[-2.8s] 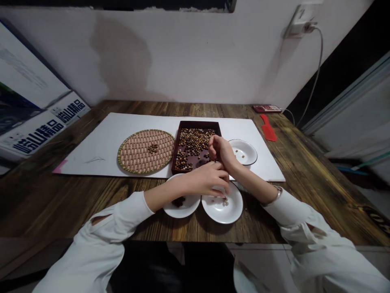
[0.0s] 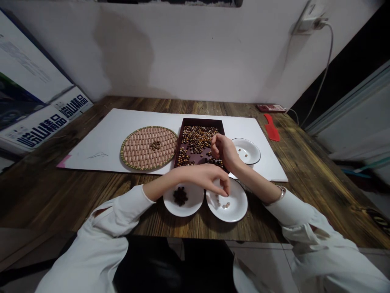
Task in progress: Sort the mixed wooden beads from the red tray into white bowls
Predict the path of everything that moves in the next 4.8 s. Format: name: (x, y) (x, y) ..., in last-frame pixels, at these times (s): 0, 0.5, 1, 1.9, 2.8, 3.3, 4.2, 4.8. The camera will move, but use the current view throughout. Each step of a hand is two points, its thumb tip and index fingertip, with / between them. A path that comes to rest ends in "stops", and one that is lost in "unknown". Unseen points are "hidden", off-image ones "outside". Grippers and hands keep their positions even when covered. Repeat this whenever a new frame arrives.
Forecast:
left hand: (226, 195)/(227, 197) (210, 180)/(213, 182) (209, 179)/(210, 178) (211, 175)/(204, 178) (215, 175)/(207, 177) (214, 175)/(207, 178) (217, 166)/(213, 171) (218, 163)/(217, 168)
right hand: (216, 136)/(214, 142) (216, 136)/(215, 142) (215, 136)/(214, 142) (215, 137)/(214, 143) (214, 138)/(213, 144) (210, 140)/(209, 147) stops

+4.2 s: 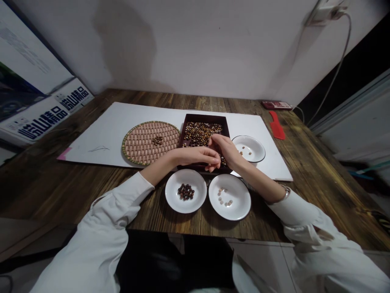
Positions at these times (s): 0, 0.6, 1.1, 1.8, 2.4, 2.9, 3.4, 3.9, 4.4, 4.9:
left hand: (221, 163)/(217, 168) (222, 161)/(220, 166) (221, 162)/(221, 167) (220, 173)/(227, 169) (221, 171)/(225, 169) (217, 169)/(224, 170) (218, 169)/(225, 171) (215, 167)/(221, 170) stops
right hand: (212, 137)/(210, 145) (212, 136)/(211, 145) (210, 136)/(210, 145) (209, 139)/(207, 148) (205, 140)/(205, 149) stops

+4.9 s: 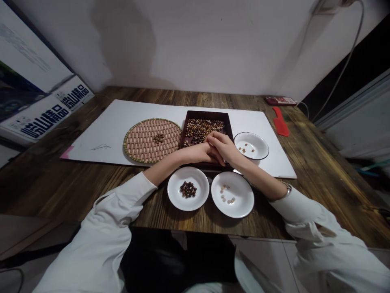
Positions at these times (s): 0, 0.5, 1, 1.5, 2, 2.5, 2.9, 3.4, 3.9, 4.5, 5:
left hand: (217, 163)/(222, 167) (216, 162)/(221, 165) (216, 160)/(219, 160) (215, 159)/(219, 158) (218, 156)/(221, 154) (216, 153)/(225, 150) (217, 156)/(226, 151) (221, 152)/(227, 150) (225, 164)/(221, 165) (230, 168)/(222, 167) (230, 173)/(224, 172)
right hand: (208, 138)/(207, 143) (208, 138)/(207, 142) (207, 138)/(205, 143) (207, 138)/(204, 142) (210, 135)/(205, 139) (213, 133)/(206, 136) (213, 133)/(208, 136) (219, 130)/(216, 131) (220, 130)/(216, 132) (216, 132)/(213, 135) (214, 133)/(211, 135)

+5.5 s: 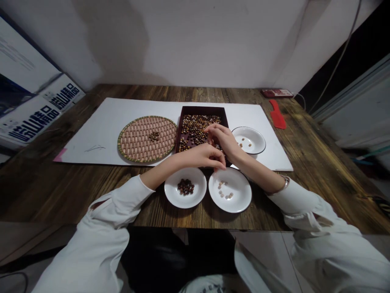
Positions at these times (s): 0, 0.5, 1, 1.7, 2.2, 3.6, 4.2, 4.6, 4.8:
left hand: (226, 169)/(224, 170) (227, 169)/(226, 171) (226, 169)/(226, 171) (226, 167)/(226, 170) (227, 166)/(227, 171) (224, 166)/(229, 167) (221, 161)/(229, 165) (223, 161)/(225, 167) (224, 165)/(226, 168)

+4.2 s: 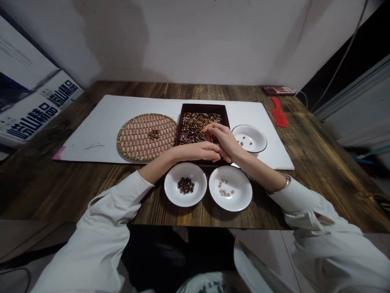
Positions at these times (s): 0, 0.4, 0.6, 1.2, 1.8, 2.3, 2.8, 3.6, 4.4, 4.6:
left hand: (221, 159)/(229, 164) (224, 159)/(226, 165) (224, 163)/(226, 167) (222, 170)/(221, 166) (225, 166)/(217, 168) (222, 161)/(225, 165) (214, 153)/(216, 159) (209, 153)/(208, 155) (209, 164)/(207, 166) (210, 164)/(205, 165)

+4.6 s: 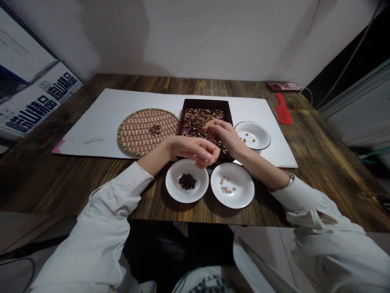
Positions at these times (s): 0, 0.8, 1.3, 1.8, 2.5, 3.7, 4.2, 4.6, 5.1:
left hand: (214, 160)/(208, 161) (215, 160)/(207, 162) (215, 159)/(208, 162) (215, 159)/(209, 161) (215, 158)/(209, 161) (219, 153)/(213, 156) stops
right hand: (208, 125)/(206, 130) (208, 126)/(206, 130) (209, 127)/(206, 130) (208, 127)/(205, 132) (206, 129)/(203, 133) (202, 143)/(196, 140) (202, 151)/(197, 149) unknown

